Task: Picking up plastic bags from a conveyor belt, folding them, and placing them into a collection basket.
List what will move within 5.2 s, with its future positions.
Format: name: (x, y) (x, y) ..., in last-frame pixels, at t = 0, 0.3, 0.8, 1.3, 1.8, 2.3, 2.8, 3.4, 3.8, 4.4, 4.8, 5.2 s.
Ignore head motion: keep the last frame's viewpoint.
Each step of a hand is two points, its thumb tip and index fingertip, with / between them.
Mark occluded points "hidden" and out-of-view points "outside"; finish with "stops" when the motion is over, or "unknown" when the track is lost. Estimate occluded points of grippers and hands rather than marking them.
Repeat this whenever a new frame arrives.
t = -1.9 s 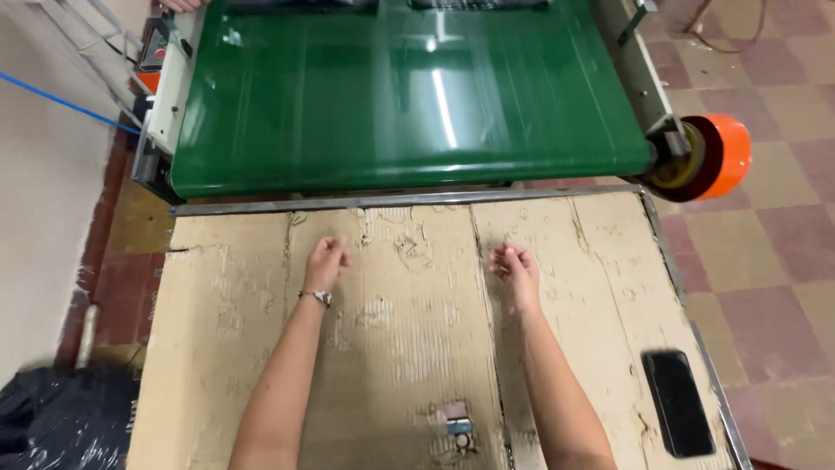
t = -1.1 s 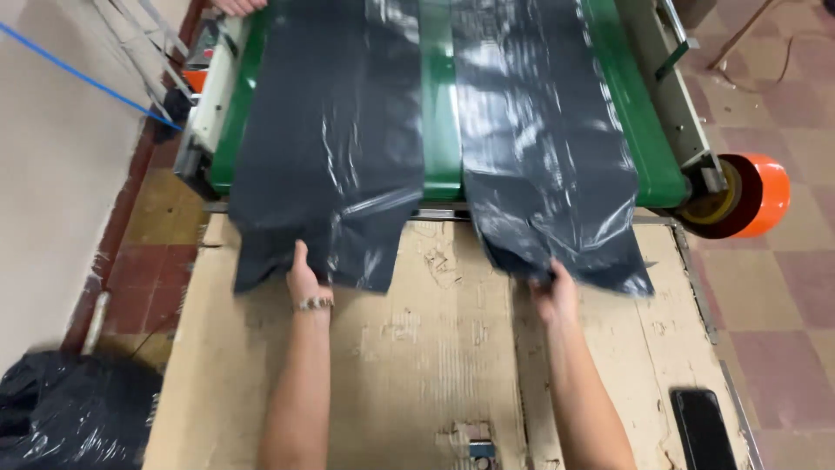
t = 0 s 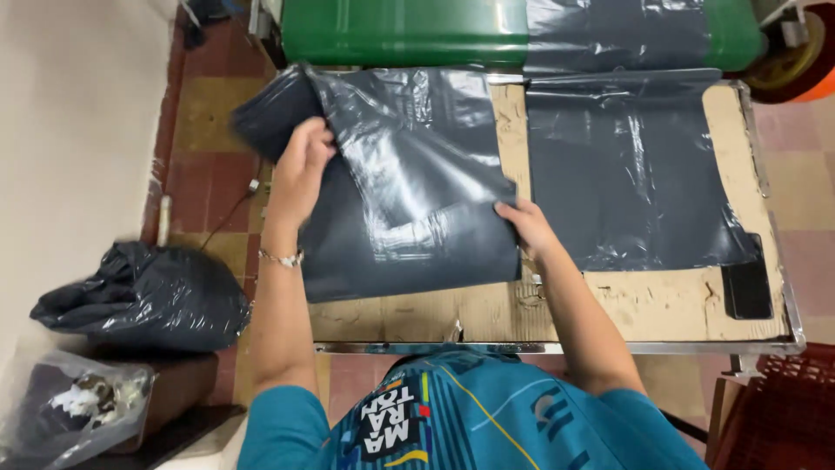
dark gray plastic bag bundle: (398, 189) (403, 172) (408, 176) (411, 167) (408, 165) (412, 213) (413, 228) (417, 232) (424, 265) (435, 258) (403, 248) (403, 248)
dark gray plastic bag bundle: (626, 137) (626, 137) (626, 137) (626, 137) (626, 137) (626, 137) (626, 137) (626, 137) (626, 137) (626, 137) (604, 130) (616, 127)
left hand: (322, 141)/(322, 122) (335, 277)/(312, 288) (323, 274)/(314, 277) (436, 205)/(425, 177) (409, 182)/(406, 170) (312, 169)/(335, 175) (328, 247)/(305, 231) (364, 300)/(357, 276) (417, 351)/(398, 346) (381, 237)/(371, 230) (557, 267)/(560, 230) (615, 285)/(609, 245)
right hand: (494, 204)/(496, 200) (487, 204)/(489, 201) (491, 198)/(493, 196) (475, 111)/(497, 95) (450, 86)/(466, 75) (490, 236)/(486, 227) (515, 265)/(496, 243) (484, 287)/(494, 244) (416, 343)/(407, 317) (516, 291)/(506, 281) (695, 215)/(739, 207) (691, 214)/(726, 189)

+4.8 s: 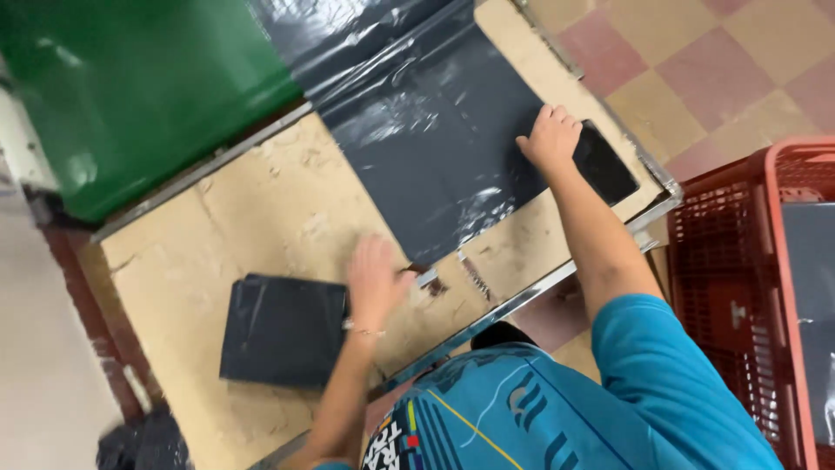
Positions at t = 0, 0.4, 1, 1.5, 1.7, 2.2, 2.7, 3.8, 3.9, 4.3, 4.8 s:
dark gray plastic bag bundle: (411, 104) (414, 100) (415, 89) (492, 270) (442, 220) (423, 184) (423, 182) (428, 197) (428, 197) (415, 199) (440, 223)
left hand: (412, 273)/(390, 242) (477, 252)/(453, 220) (416, 255)/(413, 246) outside (326, 299)/(319, 268) (335, 189)/(331, 201) (344, 181)/(316, 174) (355, 224)/(339, 211) (358, 222)/(334, 212) (345, 219)/(339, 213) (296, 227)/(334, 208)
right hand: (519, 140)/(547, 112) (520, 139)/(535, 98) (523, 80)/(525, 72) (707, 274)/(692, 276) (630, 173)/(636, 160) (458, 91)/(468, 74) (444, 76)/(460, 53) (550, 185)/(527, 193) (531, 156)/(519, 159) (419, 82)/(421, 44) (500, 192)/(499, 183)

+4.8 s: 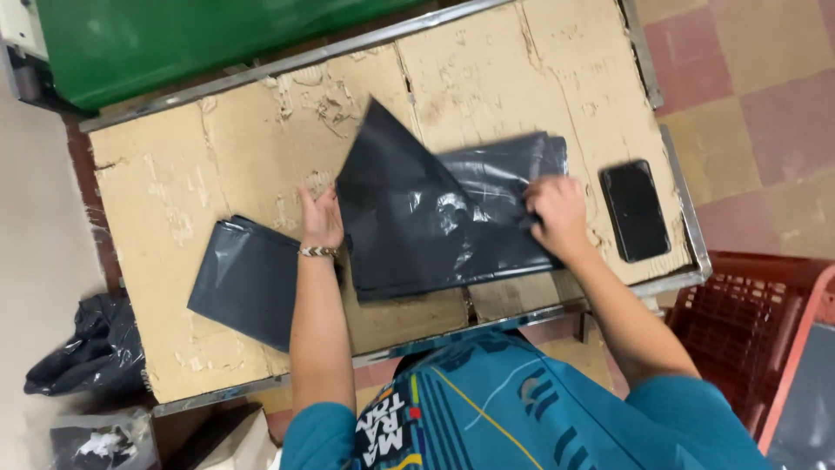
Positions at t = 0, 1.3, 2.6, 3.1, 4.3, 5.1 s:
dark gray plastic bag bundle: (248, 281) (248, 281) (248, 281) (248, 281) outside hidden
dark gray plastic bag bundle: (454, 215) (487, 228) (322, 268) (280, 276) (829, 459) outside
left hand: (299, 183)/(345, 172) (458, 326)/(448, 314) (250, 292)/(219, 285) (239, 261)/(213, 254) (757, 407)/(772, 374) (817, 380)/outside
right hand: (528, 217)/(530, 209) (457, 312)/(448, 285) (372, 271)/(374, 263) (316, 297)/(322, 284) outside outside

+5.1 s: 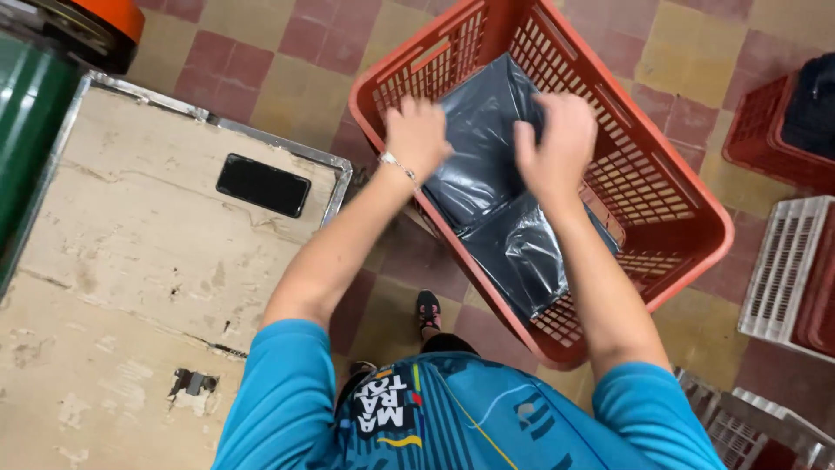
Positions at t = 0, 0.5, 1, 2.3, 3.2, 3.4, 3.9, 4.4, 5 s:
dark gray plastic bag bundle: (485, 144) (478, 154) (448, 182) hidden hidden hidden hidden hidden hidden
left hand: (446, 145)/(434, 119) (457, 207)/(433, 166) (325, 255)/(322, 254) outside outside outside outside outside outside
right hand: (520, 123)/(534, 95) (457, 125)/(469, 80) (393, 123)/(392, 109) (50, 243)/(82, 230) outside outside (133, 387)/(137, 373) (121, 394)/(121, 369) (31, 394)/outside

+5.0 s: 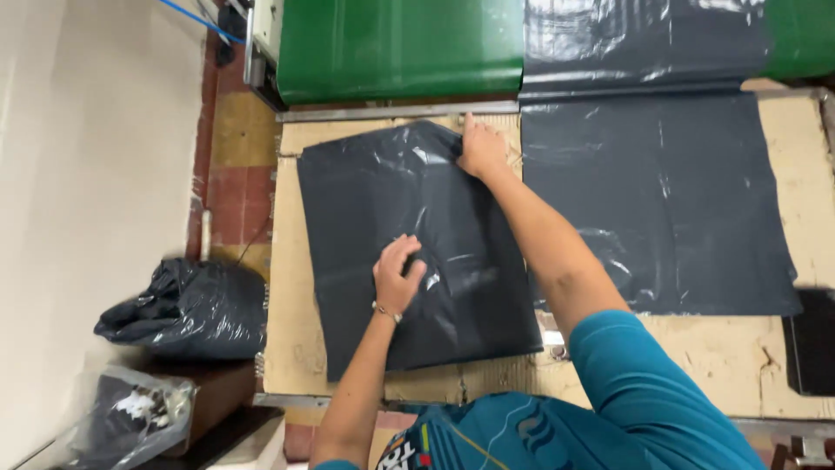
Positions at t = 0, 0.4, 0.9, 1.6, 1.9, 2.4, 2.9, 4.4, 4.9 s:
dark gray plastic bag bundle: (415, 251) (413, 294) (416, 301) (422, 299) (435, 331) (425, 306) (396, 302) stops
dark gray plastic bag bundle: (650, 150) (650, 150) (650, 150) (650, 150) (650, 150) (650, 150) (688, 136) outside (736, 327)
left hand: (425, 261)/(420, 246) (286, 249)/(331, 244) (328, 280)/(306, 262) (367, 382)/(356, 381) (403, 343)/(405, 353) (370, 286)/(361, 279) (574, 264)/(556, 227) outside (611, 249)/(631, 205)
right hand: (460, 161)/(470, 114) (483, 290)/(485, 282) (501, 330)/(500, 315) (403, 378)/(401, 332) (438, 401)/(427, 382) (519, 350)/(512, 341) (733, 227)/(779, 222) outside outside

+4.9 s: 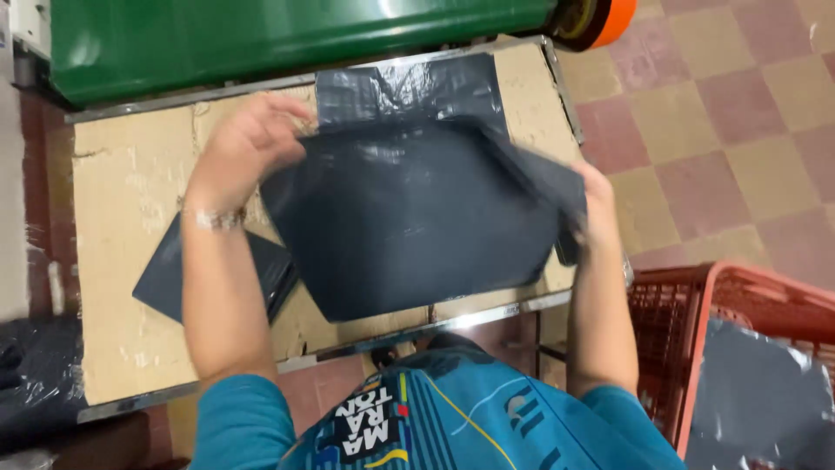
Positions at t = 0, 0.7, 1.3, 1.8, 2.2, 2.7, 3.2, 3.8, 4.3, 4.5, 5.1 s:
dark gray plastic bag bundle: (417, 196) (423, 141) (424, 130) (432, 175) (440, 205) (449, 215) (494, 220) (464, 235) (107, 293) (101, 320) (92, 327)
left hand: (304, 150)/(307, 109) (331, 136)/(313, 128) (420, 170)/(413, 156) (294, 155)/(342, 168) (347, 207)/(320, 189) (421, 305)/(407, 298) (436, 194)/(435, 208) (468, 208)/(459, 201) (155, 243)/(131, 238) (166, 256)/(147, 250) (175, 234)/(174, 239)
right hand: (555, 175)/(558, 165) (485, 110)/(498, 108) (463, 75)/(481, 74) (517, 204)/(511, 202) (536, 254)/(517, 232) (417, 301)/(413, 264) (509, 280)/(497, 274) (504, 268)/(487, 263) (290, 274)/(294, 258) (243, 293)/(247, 282) (218, 344)/(197, 303)

